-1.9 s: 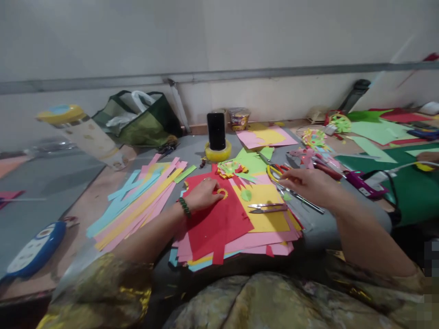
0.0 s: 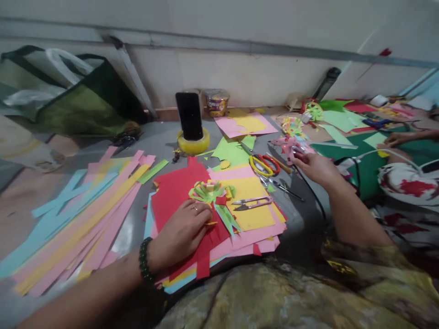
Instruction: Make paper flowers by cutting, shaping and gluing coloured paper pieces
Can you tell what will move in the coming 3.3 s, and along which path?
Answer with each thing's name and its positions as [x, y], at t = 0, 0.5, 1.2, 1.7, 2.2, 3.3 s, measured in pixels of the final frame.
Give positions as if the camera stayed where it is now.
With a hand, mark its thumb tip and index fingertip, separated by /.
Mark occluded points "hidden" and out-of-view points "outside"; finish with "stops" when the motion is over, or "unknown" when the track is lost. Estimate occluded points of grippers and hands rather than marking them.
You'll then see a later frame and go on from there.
pink hot glue gun: [290, 148] [290, 138] [233, 192] [235, 190] [232, 195] [236, 197]
left hand: [210, 220]/[210, 227] [210, 220]/[212, 227] [206, 225]/[208, 232] stops
right hand: [290, 159]/[295, 166] [284, 145]/[287, 154] [233, 204]/[246, 213] [234, 203]/[246, 209] [234, 207]/[250, 215] [236, 209]/[249, 217]

